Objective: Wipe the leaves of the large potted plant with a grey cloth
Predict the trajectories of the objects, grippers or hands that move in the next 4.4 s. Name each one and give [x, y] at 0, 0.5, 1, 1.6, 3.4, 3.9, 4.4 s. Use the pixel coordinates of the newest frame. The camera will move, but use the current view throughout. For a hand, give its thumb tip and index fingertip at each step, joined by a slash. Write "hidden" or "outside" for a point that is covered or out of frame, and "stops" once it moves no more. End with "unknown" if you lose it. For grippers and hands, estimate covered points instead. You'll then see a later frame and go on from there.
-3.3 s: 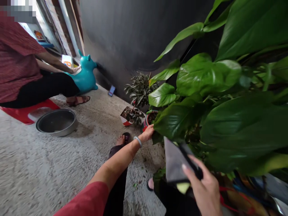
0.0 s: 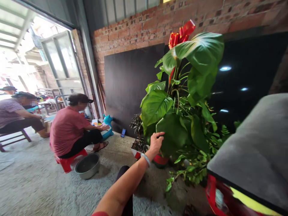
grey cloth with yellow underside: hidden [179, 173] [226, 124] [179, 140] [183, 181] hidden hidden
left hand: [164, 137]/[165, 133] [162, 142]/[164, 135] [161, 143]/[159, 130] [163, 143]/[163, 138] [163, 145]/[160, 146] [152, 121]/[153, 122] [158, 126]/[158, 129]

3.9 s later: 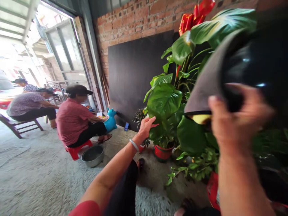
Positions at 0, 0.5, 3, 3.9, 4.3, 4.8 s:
grey cloth with yellow underside: hidden hidden [219, 163] [193, 165] [178, 163] [173, 170]
left hand: [156, 117]/[156, 118] [161, 122]/[162, 125] [179, 179]/[178, 178] unknown

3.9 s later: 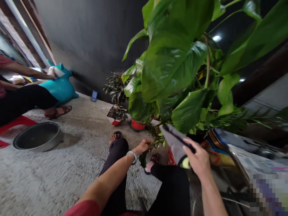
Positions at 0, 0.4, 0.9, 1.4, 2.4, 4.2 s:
grey cloth with yellow underside: [178, 146] [159, 140] [155, 149] [157, 153] [152, 167] [145, 151]
right hand: [182, 146]/[179, 140] [161, 142]/[164, 134] [168, 151]/[166, 140] [165, 152]/[164, 143] [159, 158]/[162, 154] [148, 143]/[150, 138]

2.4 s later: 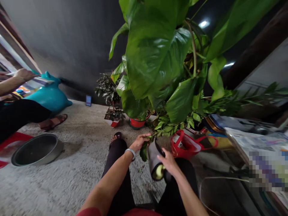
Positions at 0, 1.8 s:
grey cloth with yellow underside: [156, 161] [146, 147]
left hand: [151, 140]/[152, 136] [140, 115]/[140, 117]
right hand: [161, 151]/[164, 147] [148, 139]/[150, 134]

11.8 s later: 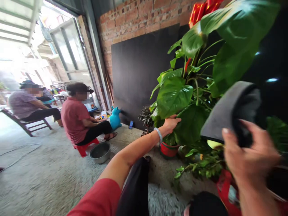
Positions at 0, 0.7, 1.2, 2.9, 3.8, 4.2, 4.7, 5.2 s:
grey cloth with yellow underside: [230, 115] [204, 135] [187, 149] outside [230, 165] [213, 177] [202, 204] [170, 159]
left hand: [180, 120]/[181, 117] [163, 114]/[164, 116] [165, 112]/[165, 114] [213, 127]/[216, 122] [207, 121]/[209, 122] [208, 121]/[211, 122] [163, 139]/[162, 141] [163, 132]/[162, 130]

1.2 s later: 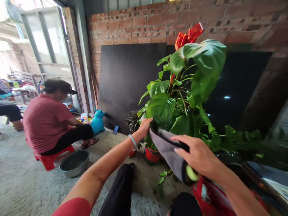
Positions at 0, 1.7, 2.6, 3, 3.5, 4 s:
grey cloth with yellow underside: [173, 153] [242, 130] [205, 166] [193, 178] [184, 205] [156, 164]
left hand: [154, 117]/[154, 120] [193, 133]/[195, 128] [189, 127]/[190, 128] [189, 127]/[191, 128] [151, 144]/[150, 145] [151, 137]/[150, 135]
right hand: [180, 142]/[173, 135] [243, 149]/[248, 142] unknown

